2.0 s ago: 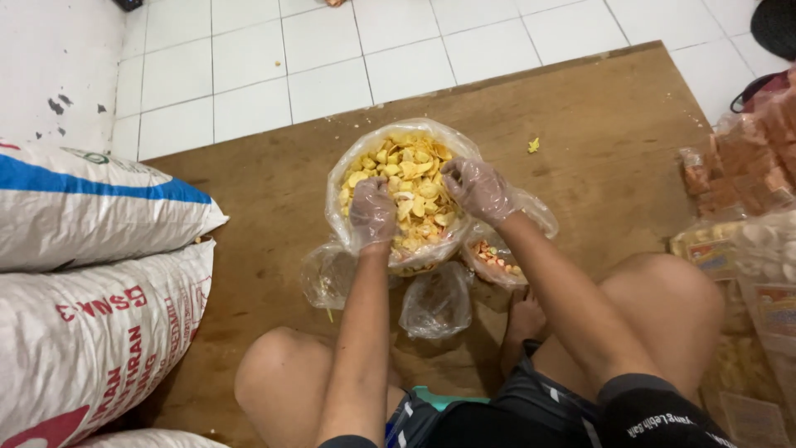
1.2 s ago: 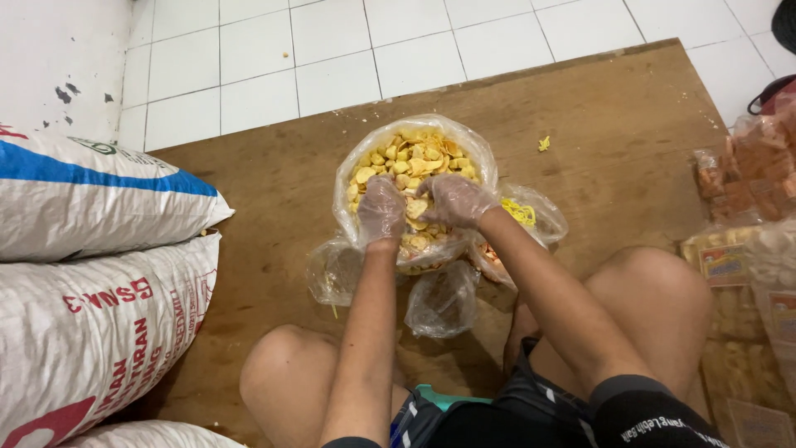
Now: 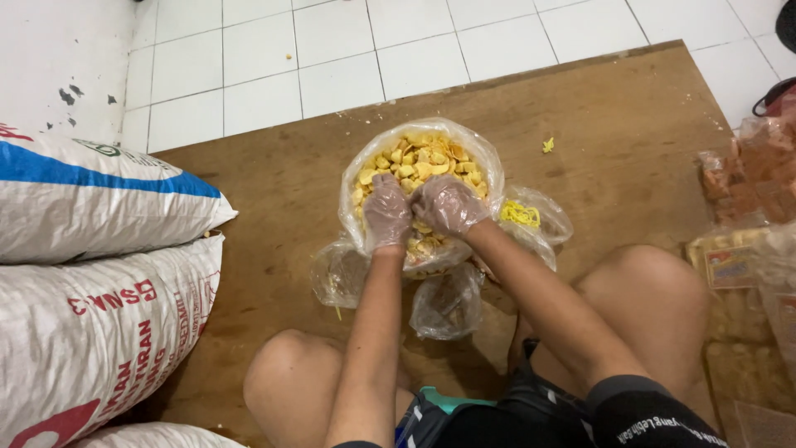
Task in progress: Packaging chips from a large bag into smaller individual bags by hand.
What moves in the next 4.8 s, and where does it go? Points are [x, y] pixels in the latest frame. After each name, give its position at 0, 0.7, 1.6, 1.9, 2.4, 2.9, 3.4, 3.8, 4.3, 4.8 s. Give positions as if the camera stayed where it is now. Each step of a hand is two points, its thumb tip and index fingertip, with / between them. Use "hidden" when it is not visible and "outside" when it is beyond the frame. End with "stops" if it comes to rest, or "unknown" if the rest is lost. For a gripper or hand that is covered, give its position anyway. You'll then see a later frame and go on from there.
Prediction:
left hand: [408, 194]/[391, 184] [392, 171]/[390, 171] [535, 240]/[528, 239] [503, 233]/[503, 229] [410, 199]/[416, 200] [418, 205]/[411, 209] [412, 201]/[407, 206] [407, 198]/[405, 204] [401, 201]/[404, 204] [413, 179]/[416, 176]
right hand: [409, 210]/[414, 204] [435, 266]/[433, 259] [505, 178]/[504, 172] [487, 184]/[484, 183] [436, 205]/[440, 197] [437, 238]/[450, 227] [437, 245]/[449, 231] [432, 224]/[431, 204] [436, 227]/[442, 227] [443, 223]/[457, 219]

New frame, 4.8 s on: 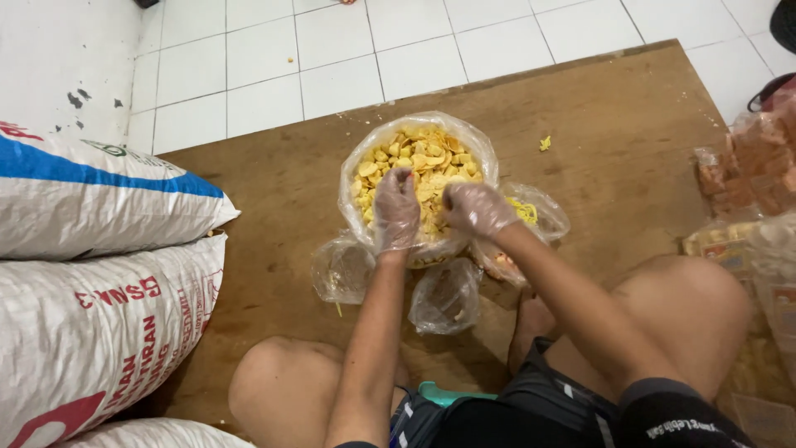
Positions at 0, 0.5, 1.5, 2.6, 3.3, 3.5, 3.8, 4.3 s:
left hand: [410, 175]/[412, 172] [524, 214]/[528, 209] [389, 201]/[379, 193] [413, 196]/[401, 187] [399, 201]/[381, 181] [398, 197]/[387, 187] [398, 205]/[384, 193] [397, 198]/[399, 190]
right hand: [439, 218]/[453, 215] [524, 166]/[523, 158] [410, 192]/[406, 188] [417, 192]/[418, 190] [428, 181]/[429, 182] [417, 181]/[417, 185] [410, 181]/[413, 188] [409, 186]/[417, 183]

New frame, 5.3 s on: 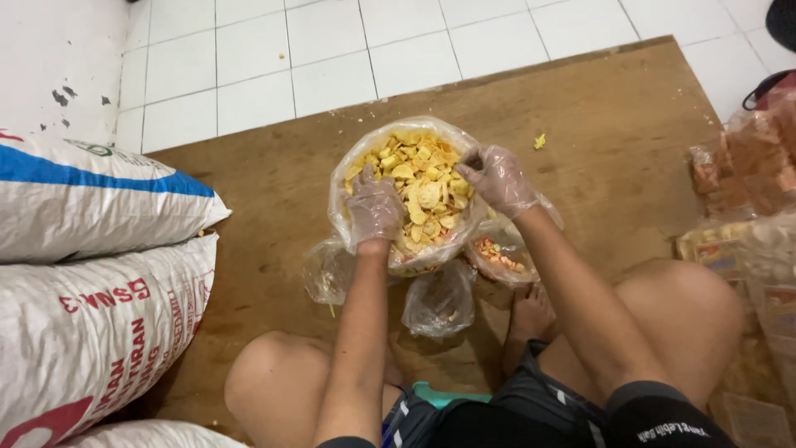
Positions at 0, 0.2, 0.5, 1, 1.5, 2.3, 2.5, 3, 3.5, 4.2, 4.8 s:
left hand: [390, 201]/[387, 193] [390, 195]/[386, 192] [448, 183]/[450, 192] [516, 234]/[515, 232] [517, 241]/[522, 237] [414, 204]/[408, 209] [414, 203]/[409, 206] [425, 220]/[414, 214] [421, 208]/[415, 214] [412, 193]/[408, 195] [426, 181]/[421, 173]
right hand: [457, 173]/[460, 167] [466, 170]/[465, 162] [485, 166]/[478, 150] [502, 192]/[493, 188] [505, 202]/[502, 203] [454, 205]/[456, 205] [446, 197]/[451, 195] [436, 205]/[443, 201] [436, 202]/[440, 197] [431, 203]/[439, 202] [446, 176]/[455, 168]

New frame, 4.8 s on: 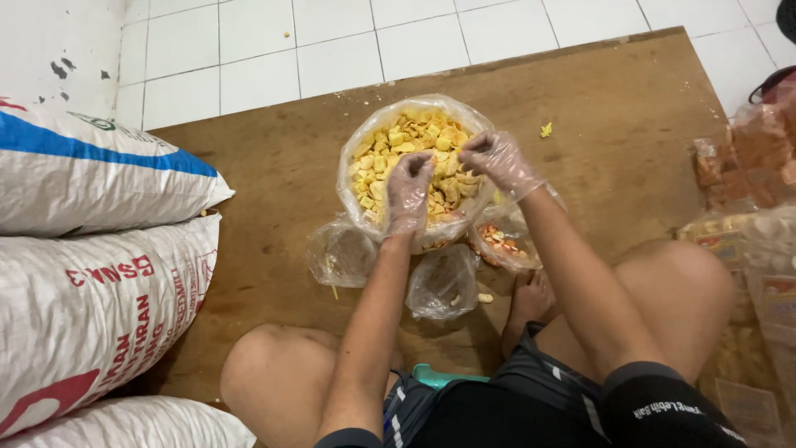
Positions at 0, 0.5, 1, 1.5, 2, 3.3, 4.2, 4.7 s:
left hand: [436, 160]/[431, 152] [515, 205]/[517, 193] [444, 174]/[448, 175] [425, 195]/[416, 194] [430, 199]/[417, 196] [461, 199]/[454, 200] [451, 207]/[436, 195] [441, 176]/[441, 177]
right hand: [457, 156]/[465, 149] [515, 153]/[516, 142] [517, 202]/[517, 200] [475, 177]/[475, 168] [458, 178]/[463, 179] [467, 179]/[474, 177] [466, 180]/[474, 176] [461, 187]/[468, 184]

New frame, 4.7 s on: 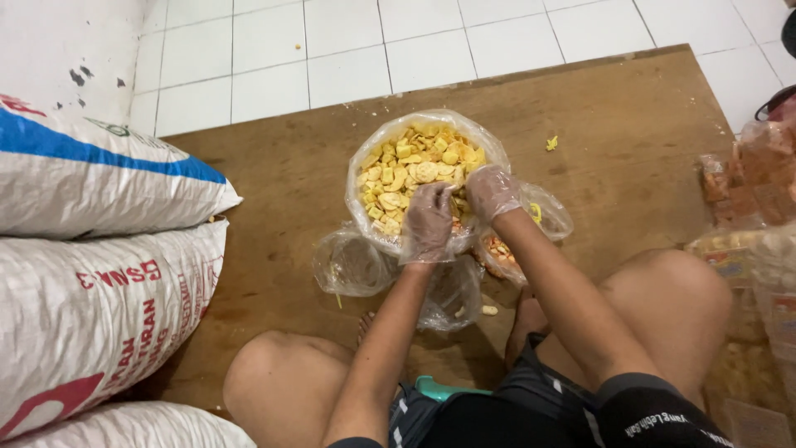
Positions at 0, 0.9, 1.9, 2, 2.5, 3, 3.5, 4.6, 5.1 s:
left hand: [450, 189]/[449, 190] [522, 205]/[523, 197] [441, 208]/[435, 205] [437, 208]/[430, 205] [437, 211]/[428, 207] [449, 212]/[444, 214] [442, 200]/[439, 201] [439, 197]/[439, 194] [439, 194]/[438, 192]
right hand: [468, 199]/[476, 197] [517, 152]/[520, 142] [470, 197]/[473, 196] [467, 198]/[472, 199] [475, 183]/[477, 183] [453, 203]/[460, 184] [462, 179]/[466, 168] [471, 168]/[472, 162] [464, 179]/[470, 168]

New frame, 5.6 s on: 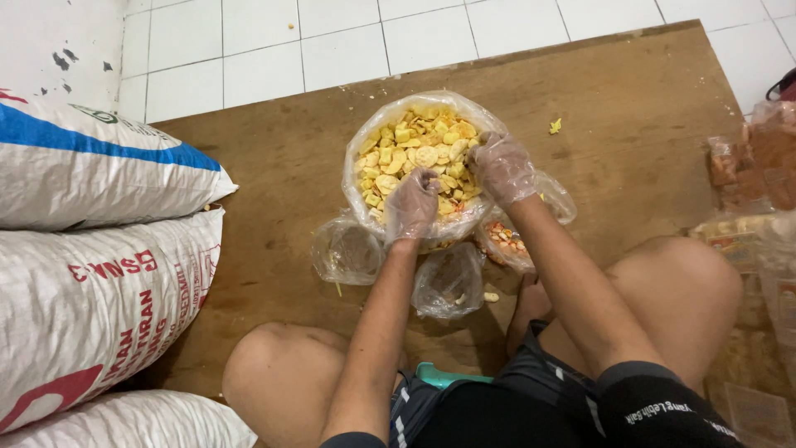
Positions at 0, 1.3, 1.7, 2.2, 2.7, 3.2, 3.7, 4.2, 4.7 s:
left hand: [438, 182]/[437, 178] [491, 180]/[492, 174] [503, 186]/[510, 184] [404, 169]/[406, 161] [419, 183]/[396, 181] [418, 182]/[401, 179] [415, 178]/[399, 176] [448, 163]/[447, 156] [427, 178]/[429, 176]
right hand: [469, 158]/[478, 145] [494, 149]/[489, 141] [524, 162]/[524, 160] [542, 198]/[540, 198] [465, 148]/[462, 143] [460, 165]/[465, 152] [468, 173]/[467, 160] [445, 159]/[454, 148] [431, 148]/[437, 138]

